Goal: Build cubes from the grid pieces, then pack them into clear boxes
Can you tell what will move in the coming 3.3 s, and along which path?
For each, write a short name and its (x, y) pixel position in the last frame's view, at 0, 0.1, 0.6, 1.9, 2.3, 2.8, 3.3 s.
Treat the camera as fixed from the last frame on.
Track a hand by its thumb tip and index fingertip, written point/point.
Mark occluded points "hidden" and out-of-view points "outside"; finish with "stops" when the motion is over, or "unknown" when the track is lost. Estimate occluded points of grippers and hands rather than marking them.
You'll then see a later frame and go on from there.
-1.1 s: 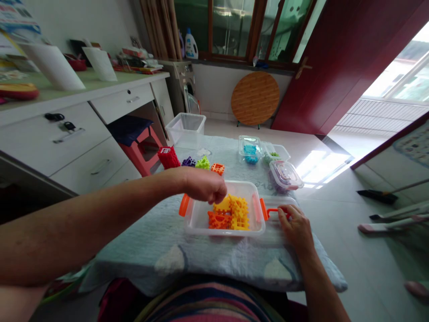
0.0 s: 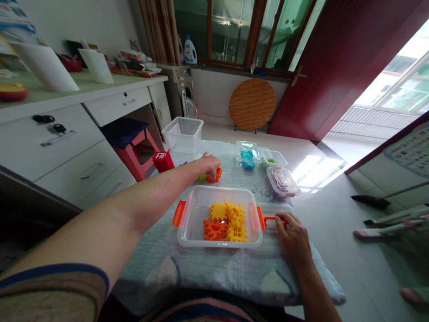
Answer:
stack of orange grid pieces: (219, 173) (218, 170) (215, 190) hidden hidden hidden hidden
left hand: (212, 180)/(212, 175) (213, 176)/(213, 170) (210, 199)/(214, 187) (205, 211)/(206, 212) (208, 215)/(208, 216) (210, 213)/(211, 215) (207, 229)/(212, 227)

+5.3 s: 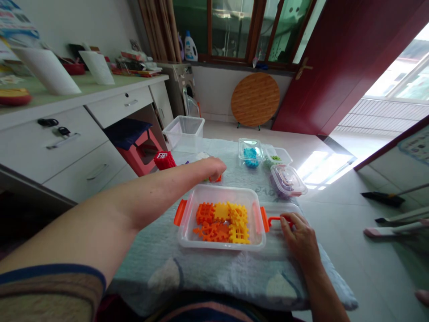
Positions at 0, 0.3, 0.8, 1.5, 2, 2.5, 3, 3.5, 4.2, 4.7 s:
orange grid pieces: (217, 178) (217, 177) (229, 190) (204, 232) (202, 232) (202, 233) (201, 229) (201, 229) (201, 229) hidden
clear lid with orange handle: (280, 224) (280, 224) (280, 224) (280, 224) (280, 224) (280, 224) (280, 224) (285, 228) (308, 214) (222, 214)
left hand: (213, 181)/(220, 178) (211, 182)/(214, 179) (220, 198)/(230, 186) (198, 234)/(215, 224) (203, 229)/(210, 228) (207, 230)/(215, 227) (183, 195)/(187, 188) (191, 192)/(192, 189) (186, 207)/(188, 202) (183, 206)/(189, 201)
right hand: (282, 219)/(279, 219) (282, 219)/(280, 219) (282, 219)/(280, 219) (282, 219)/(280, 220) (283, 219)/(280, 220) (283, 219)/(280, 220) (285, 223)/(281, 221) (286, 230)/(280, 228) (327, 220)/(323, 213) (236, 204)/(231, 206)

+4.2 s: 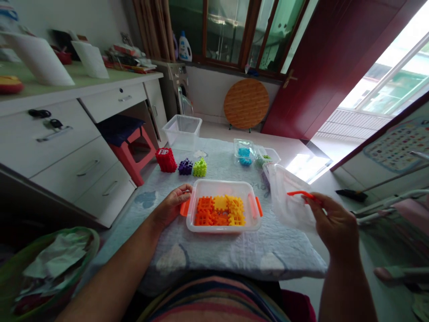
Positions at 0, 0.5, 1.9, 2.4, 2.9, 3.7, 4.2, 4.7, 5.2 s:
clear box with orange latches: (222, 207) (221, 209) (222, 211) (222, 212) (223, 212) (234, 174) (225, 151) (219, 145) (223, 144)
clear lid with orange handle: (294, 199) (224, 202) (223, 204) (222, 205) (224, 205) (235, 167) (226, 142) (220, 137) (223, 138)
left hand: (192, 196)/(192, 193) (189, 196)/(193, 192) (192, 206)/(196, 188) (193, 206)/(194, 186) (194, 203)/(192, 189) (204, 157)/(201, 166) (201, 136)/(201, 139) (200, 152)/(200, 149) (213, 155)/(213, 148)
right hand: (307, 202)/(304, 197) (236, 192)/(232, 195) (257, 211)/(259, 196) (253, 212)/(254, 194) (256, 208)/(256, 195) (265, 177)/(259, 175) (242, 152)/(243, 155) (225, 145)/(227, 151) (219, 148)/(222, 151)

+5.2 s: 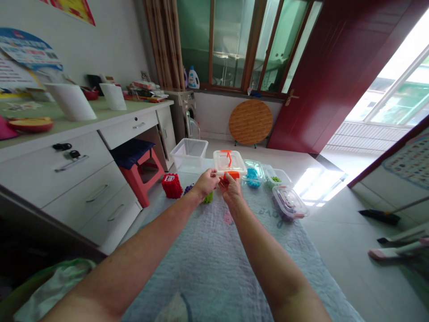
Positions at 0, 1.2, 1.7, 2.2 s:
left hand: (220, 181)/(219, 173) (203, 161)/(201, 159) (194, 154)/(193, 156) (191, 153)/(190, 154)
right hand: (225, 173)/(228, 175) (239, 202)/(238, 198) (245, 205)/(243, 203) (244, 205)/(242, 204)

